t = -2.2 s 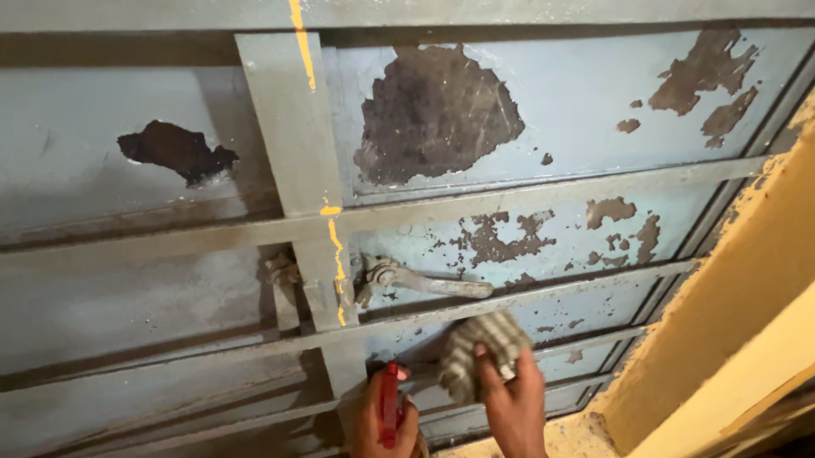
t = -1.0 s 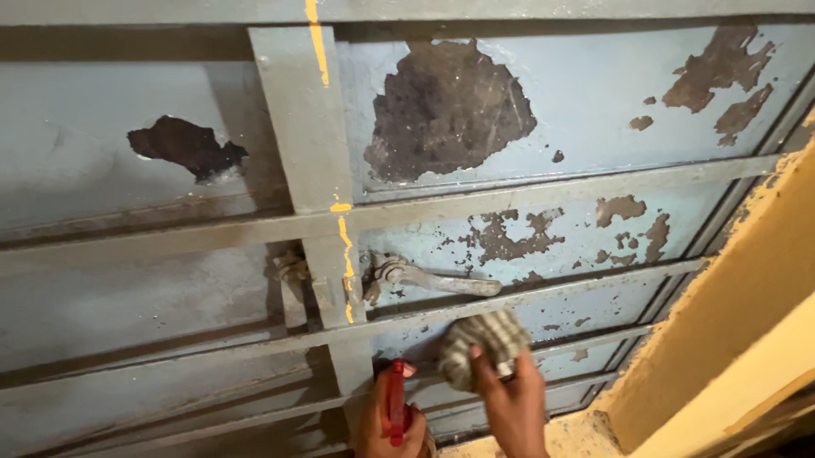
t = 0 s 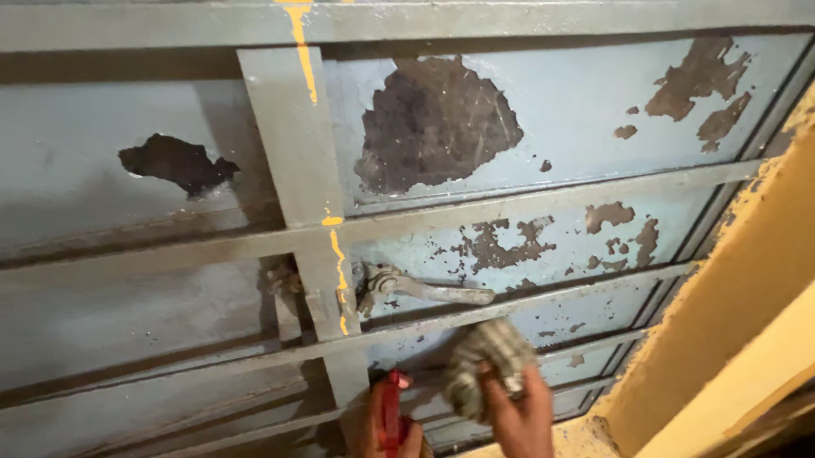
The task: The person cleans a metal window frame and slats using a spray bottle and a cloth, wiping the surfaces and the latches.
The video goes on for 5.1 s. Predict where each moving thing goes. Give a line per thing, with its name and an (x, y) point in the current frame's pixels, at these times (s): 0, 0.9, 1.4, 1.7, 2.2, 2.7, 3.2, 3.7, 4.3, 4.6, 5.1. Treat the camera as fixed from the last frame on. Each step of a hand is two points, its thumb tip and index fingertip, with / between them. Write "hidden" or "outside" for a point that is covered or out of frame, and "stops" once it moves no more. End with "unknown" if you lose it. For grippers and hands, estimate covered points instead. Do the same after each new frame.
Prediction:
green checked cloth: (486, 365) (528, 348) (514, 368) (541, 341) (499, 372) (486, 374) (481, 378) (482, 382) (525, 370) (450, 393) (528, 367)
right hand: (487, 365)/(490, 342) (529, 346)/(528, 335) (523, 359)/(524, 344) (546, 344)/(545, 332) (509, 372)/(504, 355) (489, 367)/(492, 355) (487, 354)/(496, 358) (488, 360)/(493, 359) (529, 344)/(536, 347) (463, 378)/(467, 366) (535, 350)/(539, 350)

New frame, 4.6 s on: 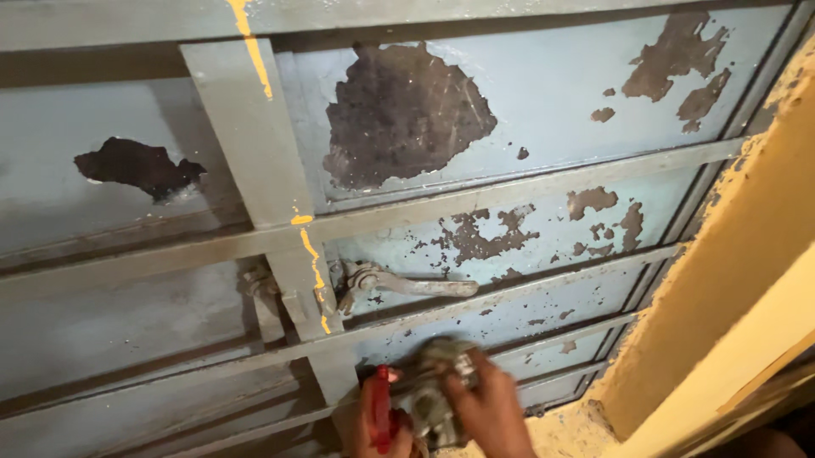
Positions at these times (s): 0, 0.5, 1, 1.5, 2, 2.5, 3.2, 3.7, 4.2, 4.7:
spray bottle with red trigger head: (382, 419) (381, 419) (389, 406) (431, 393) (504, 366) (525, 366) (475, 369) stops
green checked cloth: (439, 388) (518, 359) (469, 370) (531, 366) (568, 383) (573, 393) (563, 385) (597, 315) (607, 297) (637, 290)
left hand: (403, 397)/(394, 364) (403, 397)/(394, 365) (413, 401)/(402, 367) (451, 382)/(449, 350) (522, 366)/(536, 342) (542, 372)/(556, 357) (488, 360)/(495, 326) (490, 365)/(492, 333) (496, 361)/(495, 337) (489, 365)/(489, 339)
right hand: (452, 373)/(457, 361) (523, 342)/(528, 341) (468, 362)/(473, 367) (534, 348)/(530, 344) (578, 368)/(574, 360) (584, 382)/(586, 367) (573, 373)/(572, 362) (594, 322)/(607, 312) (611, 291)/(607, 284) (643, 294)/(636, 282)

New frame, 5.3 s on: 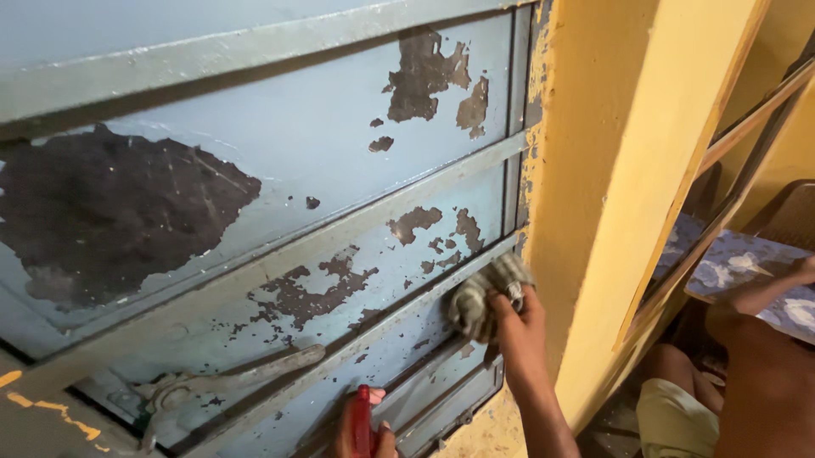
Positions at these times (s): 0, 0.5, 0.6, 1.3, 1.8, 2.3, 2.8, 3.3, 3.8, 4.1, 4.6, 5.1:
spray bottle with red trigger head: (363, 427) (359, 424) (359, 426) (362, 442) stops
green checked cloth: (488, 298) (470, 318) (469, 321) (486, 307) (487, 328) (468, 352) (465, 363) (457, 365) (473, 345) (483, 319) (471, 336) (491, 301)
right hand: (495, 293)/(493, 287) (486, 306)/(480, 292) (476, 321)/(471, 318) (498, 304)/(492, 292) (499, 318)/(501, 305) (484, 342)/(476, 333) (484, 348)/(473, 337) (476, 350)/(466, 338) (486, 330)/(477, 326) (494, 310)/(487, 304) (487, 322)/(484, 314) (501, 300)/(494, 295)

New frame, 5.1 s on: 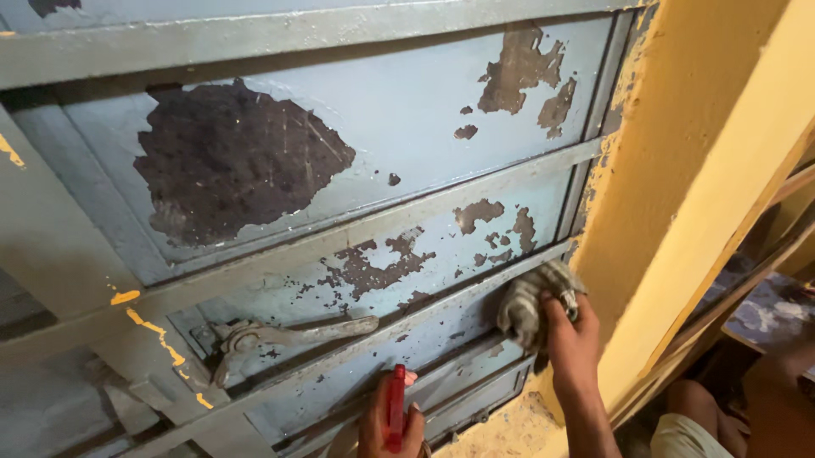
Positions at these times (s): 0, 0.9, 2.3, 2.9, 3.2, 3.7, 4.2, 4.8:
green checked cloth: (537, 304) (534, 315) (527, 318) (532, 311) (528, 315) (527, 316) (488, 340) (500, 336)
left hand: (413, 401)/(407, 372) (413, 406)/(409, 376) (410, 414)/(404, 386) (413, 416)/(406, 388) (413, 415)/(406, 386) (410, 417)/(404, 389) (410, 418)/(403, 389) (410, 424)/(407, 394)
right hand: (549, 304)/(541, 298) (544, 303)/(538, 297) (546, 305)/(538, 293) (544, 301)/(541, 292) (536, 310)/(530, 297) (538, 303)/(535, 293) (503, 324)/(499, 314) (505, 329)/(501, 318)

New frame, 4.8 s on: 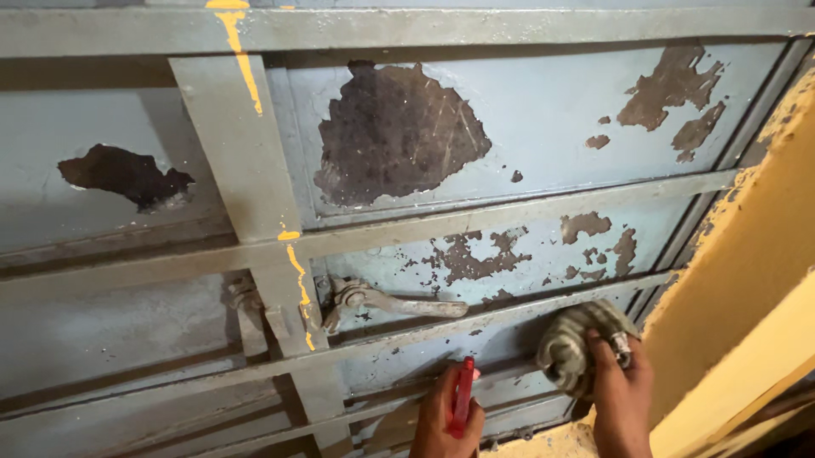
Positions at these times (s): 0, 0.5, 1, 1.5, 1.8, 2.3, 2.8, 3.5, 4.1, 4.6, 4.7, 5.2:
spray bottle with red trigger head: (461, 406) (459, 406) (461, 408) (460, 407) (462, 412) (463, 404) (462, 403) (461, 410) (462, 412) (466, 408) (467, 409) (439, 427)
green checked cloth: (582, 343) (549, 350) (536, 358) (598, 342) (585, 371) (550, 379) (554, 368) (520, 381) (510, 377) (514, 360) (509, 371) (494, 385)
left hand: (474, 405)/(474, 376) (468, 400)/(467, 370) (473, 402)/(466, 367) (471, 404)/(469, 372) (472, 400)/(468, 370) (473, 402)/(469, 373) (474, 403)/(469, 373) (472, 410)/(472, 368) (471, 407)/(470, 367) (482, 410)/(471, 369) (482, 418)/(472, 374) (455, 432)/(451, 384)
right hand: (590, 338)/(586, 327) (570, 338)/(567, 327) (538, 353)/(535, 347) (607, 344)/(602, 335) (606, 356)/(605, 344) (561, 377)/(557, 366) (560, 368)/(559, 356) (524, 374)/(527, 358) (523, 354)/(522, 345) (529, 354)/(524, 346) (516, 361)/(511, 354) (499, 385)/(501, 370)

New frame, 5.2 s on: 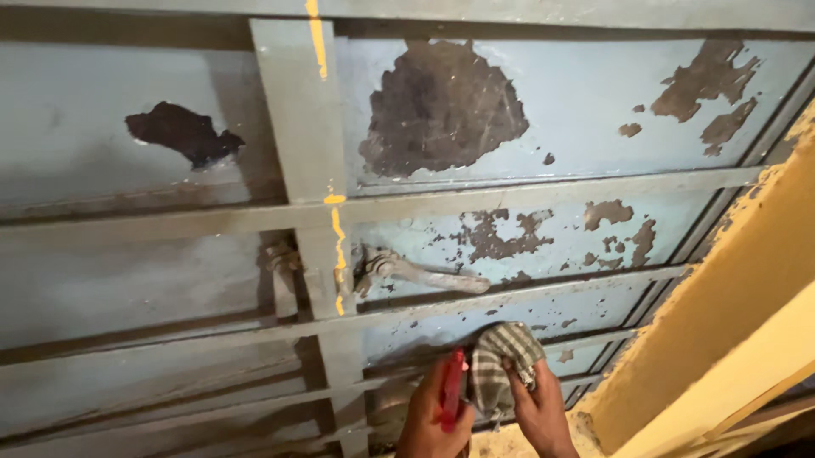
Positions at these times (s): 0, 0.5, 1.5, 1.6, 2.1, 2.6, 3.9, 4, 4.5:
spray bottle with red trigger head: (452, 401) (387, 431) outside outside outside outside outside outside outside
green checked cloth: (503, 366) (506, 362) (489, 420) (492, 433) (518, 446) (517, 408) (475, 440) (476, 441) (477, 425)
left hand: (467, 406)/(465, 362) (411, 436)/(414, 388) (392, 451)/(392, 415) outside/(393, 430) outside outside outside outside (421, 443)/(424, 439)
right hand: (509, 366)/(511, 353) (515, 376)/(513, 351) (495, 419)/(498, 395) (498, 427)/(501, 403) (522, 441)/(535, 416) (521, 405)/(521, 385) (480, 442)/(482, 428) (480, 435)/(478, 421) (480, 426)/(477, 405)

